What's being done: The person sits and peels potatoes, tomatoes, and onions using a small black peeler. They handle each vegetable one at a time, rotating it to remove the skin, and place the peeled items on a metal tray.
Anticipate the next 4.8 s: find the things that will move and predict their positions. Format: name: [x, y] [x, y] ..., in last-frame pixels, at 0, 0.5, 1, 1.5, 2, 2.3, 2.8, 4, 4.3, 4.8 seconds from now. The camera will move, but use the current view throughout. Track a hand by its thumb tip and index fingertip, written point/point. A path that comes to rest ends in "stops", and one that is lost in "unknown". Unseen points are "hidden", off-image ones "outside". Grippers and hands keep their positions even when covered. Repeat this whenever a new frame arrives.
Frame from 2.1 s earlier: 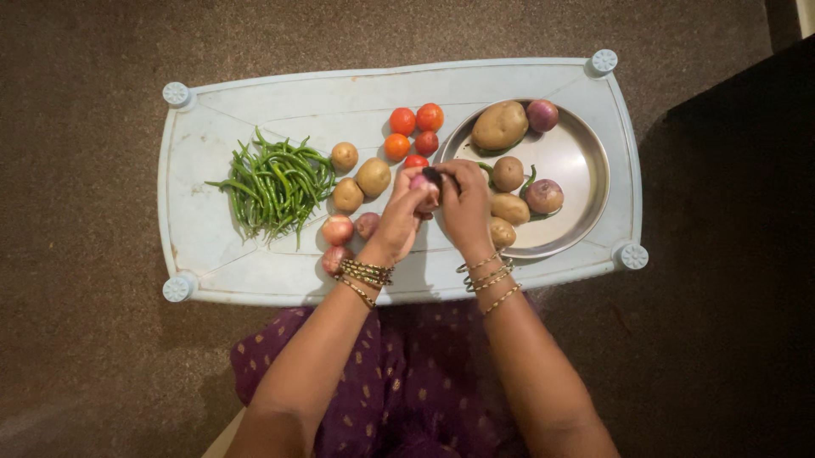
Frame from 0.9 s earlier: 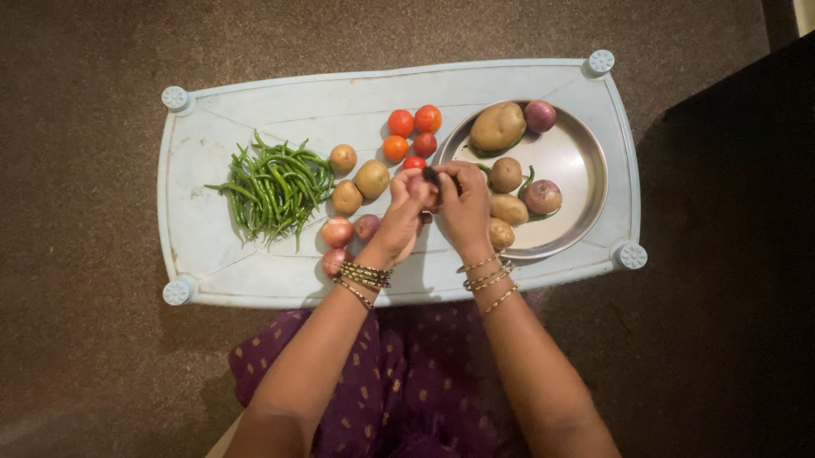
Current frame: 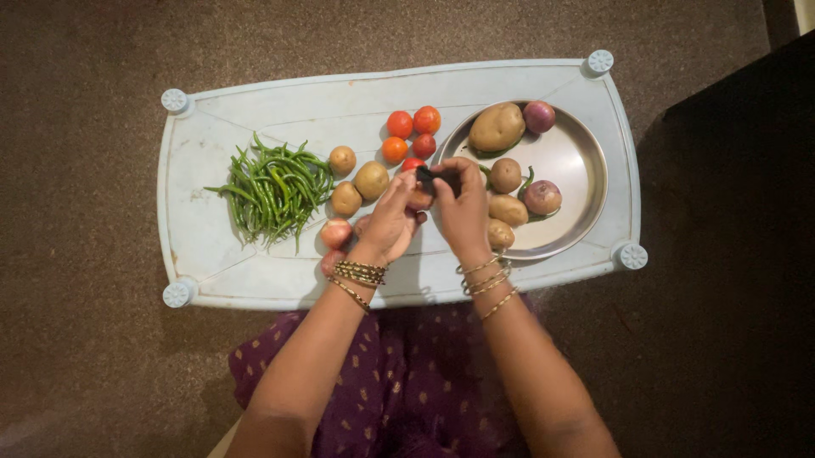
red onion: [419, 191] [407, 182] [427, 200] [410, 177] [422, 189] [406, 177] [426, 191] [412, 193] [413, 193] hidden
small black peeler: [429, 179] [423, 186] [432, 180] [409, 186] [432, 172] [407, 183] [436, 171] [416, 178] [412, 184] hidden
left hand: [406, 179]/[418, 173] [397, 174]/[406, 166] [427, 195]/[429, 176] [394, 172]/[400, 158] [420, 184]/[417, 172] [389, 171]/[403, 165] [424, 185]/[430, 171] [407, 181]/[415, 168] [426, 191]/[416, 172] [473, 205]/[481, 199]
right hand: [436, 181]/[442, 169] [418, 194]/[427, 181] [443, 184]/[437, 173] [417, 194]/[419, 185] [441, 179]/[442, 173] [409, 197]/[414, 188] [445, 176]/[444, 172] [424, 187]/[415, 167] [436, 193]/[432, 160] [558, 228]/[545, 180]

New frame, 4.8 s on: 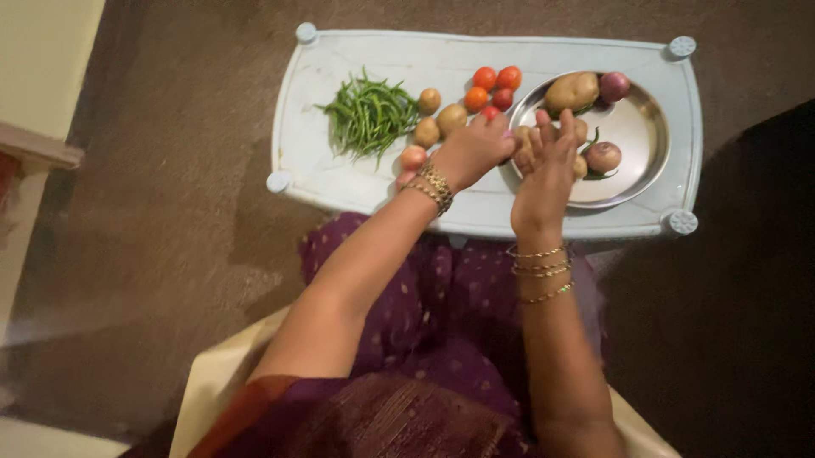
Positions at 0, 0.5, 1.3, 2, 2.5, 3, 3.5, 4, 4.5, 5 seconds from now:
red onion: hidden hidden [436, 161] [454, 149] [452, 146] [451, 150] [445, 146] [455, 146] [447, 147] [466, 152]
small black peeler: hidden hidden [450, 155] [466, 133] [464, 131] [457, 132] [460, 138] [475, 138] [458, 134] [480, 142]
left hand: [499, 145]/[507, 138] [487, 173]/[489, 170] [463, 156]/[448, 137] [443, 134]/[456, 126] [449, 138]/[450, 127] [450, 138]/[452, 126] [445, 135]/[445, 131] [449, 134]/[456, 127] [439, 131]/[446, 126] [452, 136]/[464, 132]
right hand: [570, 137]/[564, 109] [423, 228]/[397, 190] [476, 200]/[480, 171] [468, 155]/[475, 132] [464, 145]/[467, 135] [465, 145]/[469, 135] [459, 149]/[465, 141] [473, 139]/[476, 132] [459, 146]/[463, 138] [480, 145]/[479, 134]

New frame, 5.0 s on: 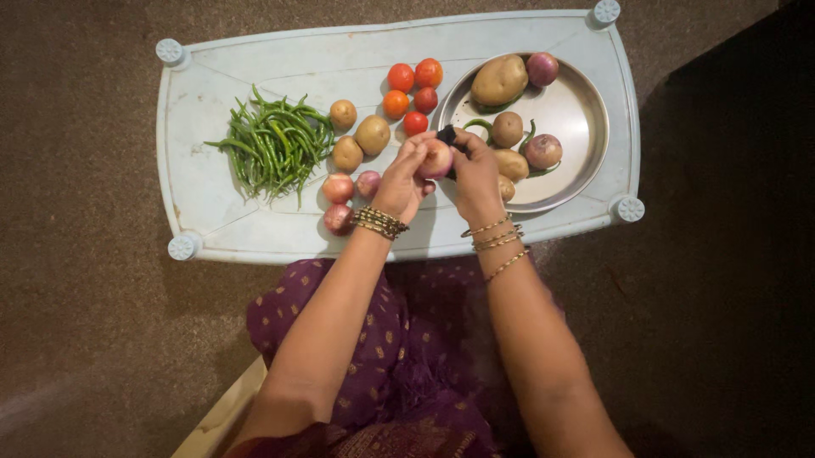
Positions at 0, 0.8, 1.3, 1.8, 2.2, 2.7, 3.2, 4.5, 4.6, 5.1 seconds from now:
red onion: [434, 159] [418, 158] [421, 156] [408, 149] [406, 149] [415, 152] [407, 145] [418, 149] [414, 148] [408, 149]
small black peeler: [448, 144] [426, 147] [433, 141] [421, 151] [414, 153] [433, 148] [416, 158] [437, 148] [428, 156] [417, 162]
left hand: [416, 144]/[429, 135] [405, 140]/[413, 131] [421, 149]/[420, 133] [401, 138]/[406, 130] [391, 136]/[400, 123] [412, 145]/[410, 133] [396, 140]/[404, 128] [414, 144]/[417, 132] [409, 143]/[412, 132] [403, 143]/[406, 131]
right hand: [449, 147]/[446, 134] [434, 158]/[432, 152] [443, 148]/[442, 138] [419, 161]/[427, 148] [423, 161]/[422, 152] [437, 150]/[438, 138] [425, 160]/[422, 149] [442, 148]/[444, 135] [432, 154]/[435, 142] [426, 160]/[425, 151]

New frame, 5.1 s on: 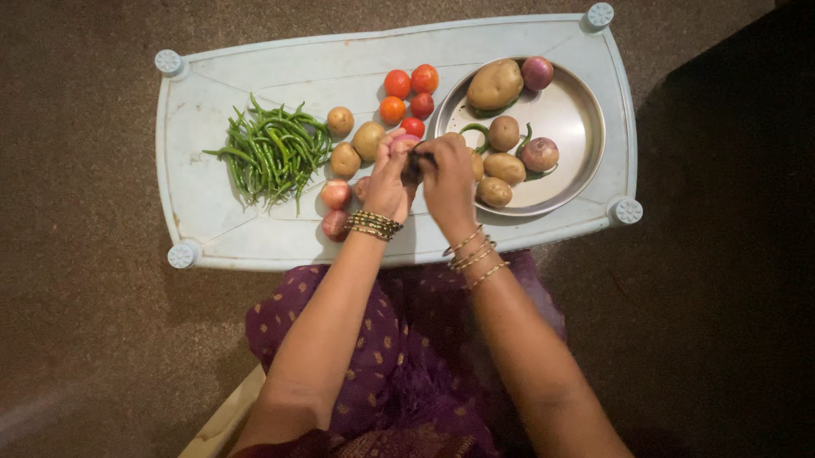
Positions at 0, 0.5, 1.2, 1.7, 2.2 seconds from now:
red onion: [405, 150] [411, 151] [421, 158] [407, 149] [414, 157]
small black peeler: [414, 164] [421, 160] [438, 159] [413, 162] [430, 159]
left hand: [400, 145]/[403, 132] [406, 147]/[408, 133] [418, 155]/[422, 139] [399, 145]/[403, 131] [407, 150]/[412, 136]
right hand: [423, 162]/[422, 153] [426, 156]/[430, 148] [440, 154]/[438, 145] [417, 163]/[420, 156] [436, 155]/[431, 146]

